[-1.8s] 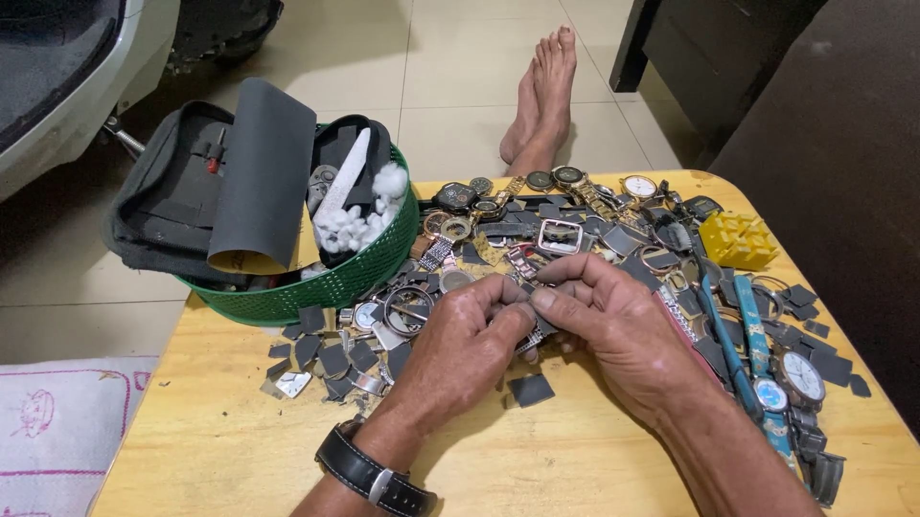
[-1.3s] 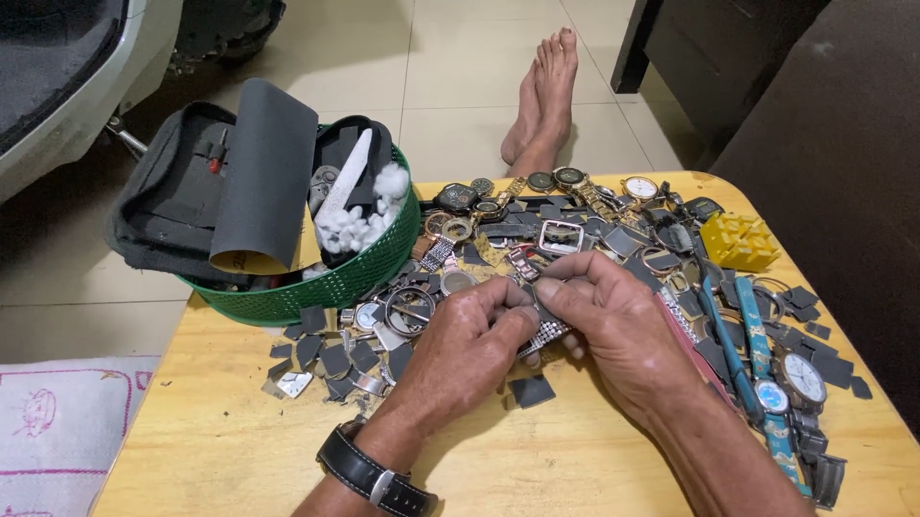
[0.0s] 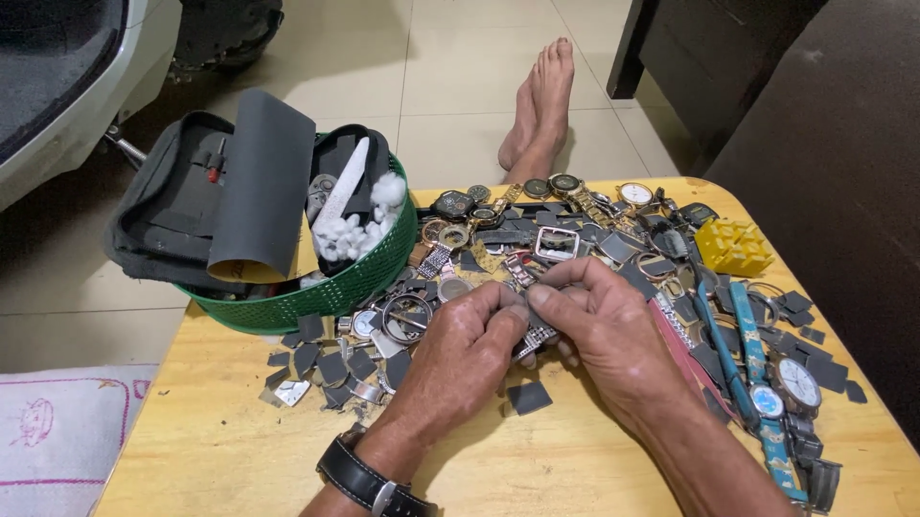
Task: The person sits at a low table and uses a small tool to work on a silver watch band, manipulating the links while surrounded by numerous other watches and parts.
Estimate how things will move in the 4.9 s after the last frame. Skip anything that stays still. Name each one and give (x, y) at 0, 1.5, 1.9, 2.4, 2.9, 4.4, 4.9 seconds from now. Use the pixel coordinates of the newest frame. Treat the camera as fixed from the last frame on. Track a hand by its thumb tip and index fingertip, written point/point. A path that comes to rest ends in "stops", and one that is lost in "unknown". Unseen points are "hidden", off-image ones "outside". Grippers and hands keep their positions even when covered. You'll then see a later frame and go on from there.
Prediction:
small dark gray sandpaper piece: (536, 312) (538, 332) (538, 322) (542, 324) (536, 308) (538, 301) (537, 310)
right hand: (539, 298)/(542, 285) (537, 316)/(532, 282) (542, 307)/(542, 291) (546, 307)/(541, 271) (545, 298)/(540, 282) (550, 297)/(545, 278) (544, 304)/(540, 293)

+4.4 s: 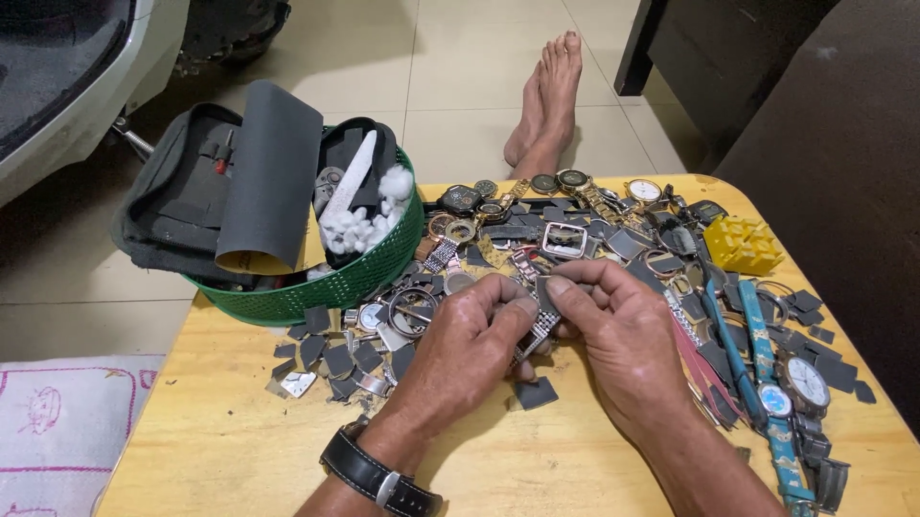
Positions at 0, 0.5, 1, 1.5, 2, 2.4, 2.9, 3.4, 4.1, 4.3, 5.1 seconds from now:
small dark gray sandpaper piece: (545, 297) (544, 307) (538, 328) (539, 317) (539, 313) (542, 302) (549, 312) (542, 316) (540, 316) (543, 323) (544, 307)
left hand: (530, 306)/(540, 323) (525, 311)/(535, 323) (514, 307)/(527, 318) (522, 310)/(534, 318) (522, 315)/(533, 326) (529, 317)/(539, 330) (537, 323)/(539, 314) (532, 322)/(542, 325) (527, 315)/(542, 322) (518, 310)/(535, 322) (538, 326)/(544, 337)
right hand: (557, 293)/(552, 275) (551, 300)/(547, 290) (541, 313)/(534, 303) (544, 308)/(539, 298) (543, 303)/(542, 298) (552, 298)/(548, 291) (558, 300)/(552, 288) (550, 304)/(546, 298) (545, 306)/(542, 295) (545, 311)/(543, 304) (552, 301)/(548, 295)

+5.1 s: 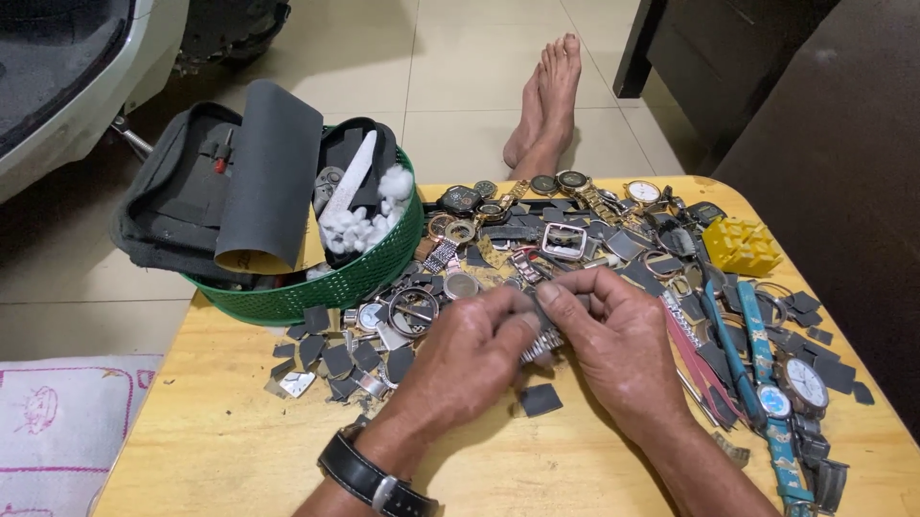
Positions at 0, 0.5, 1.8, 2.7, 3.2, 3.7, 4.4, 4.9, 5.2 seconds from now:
silver metal link watch band: (542, 342) (537, 335) (524, 329) stops
left hand: (534, 326)/(541, 337) (529, 323)/(539, 330) (520, 310)/(531, 316) stops

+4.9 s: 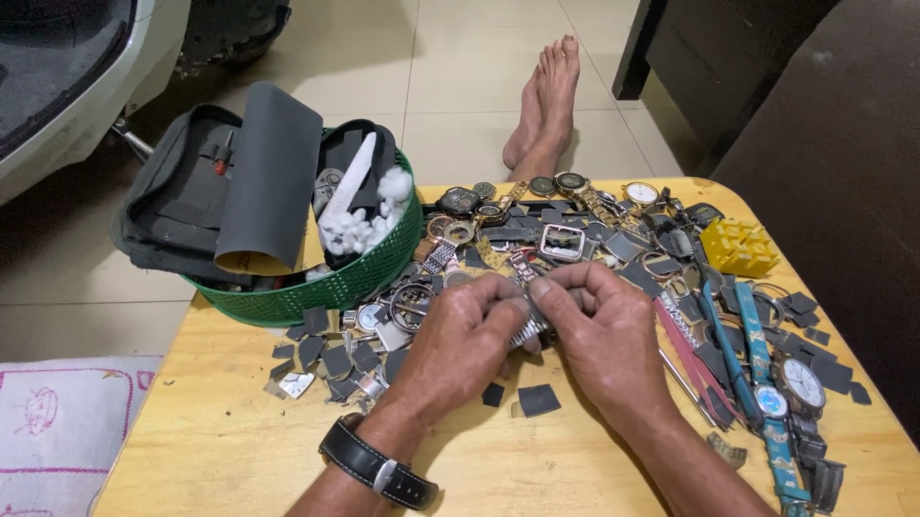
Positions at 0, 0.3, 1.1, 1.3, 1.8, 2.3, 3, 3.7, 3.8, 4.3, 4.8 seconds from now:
silver metal link watch band: (529, 326) (526, 323) (519, 317) (523, 321) (523, 319) (518, 306) (520, 301) stops
left hand: (515, 309)/(533, 316) (514, 304)/(530, 312) (515, 300)/(526, 310) (520, 306)/(528, 317) (516, 304)/(528, 308) (511, 292)/(521, 301) (510, 292)/(520, 296) (506, 287)/(515, 288) stops

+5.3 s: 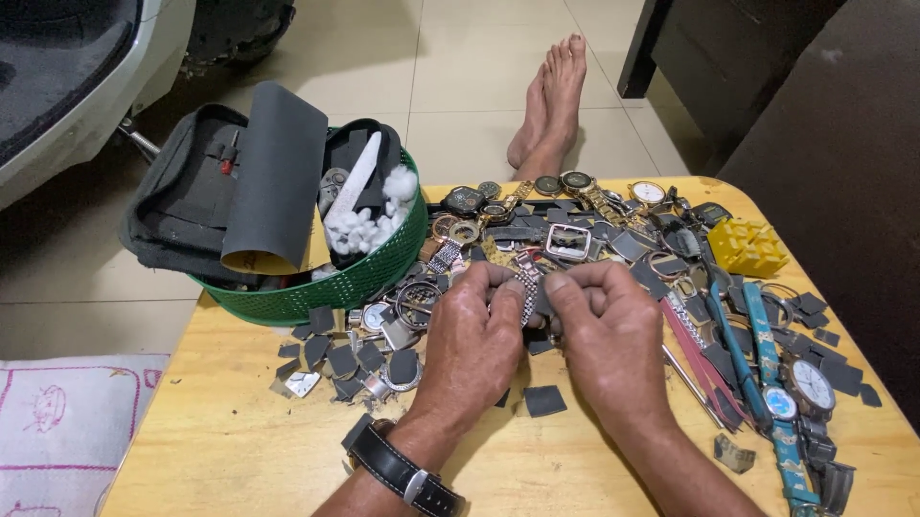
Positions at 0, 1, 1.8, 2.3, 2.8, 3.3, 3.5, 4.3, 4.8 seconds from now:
left hand: (516, 292)/(519, 283) (514, 296)/(524, 297) (515, 293)/(526, 295) (515, 293)/(533, 296) (507, 289)/(526, 296) (513, 292)/(525, 300) (511, 291)/(522, 296) (520, 299)/(528, 309) (522, 300)/(530, 313)

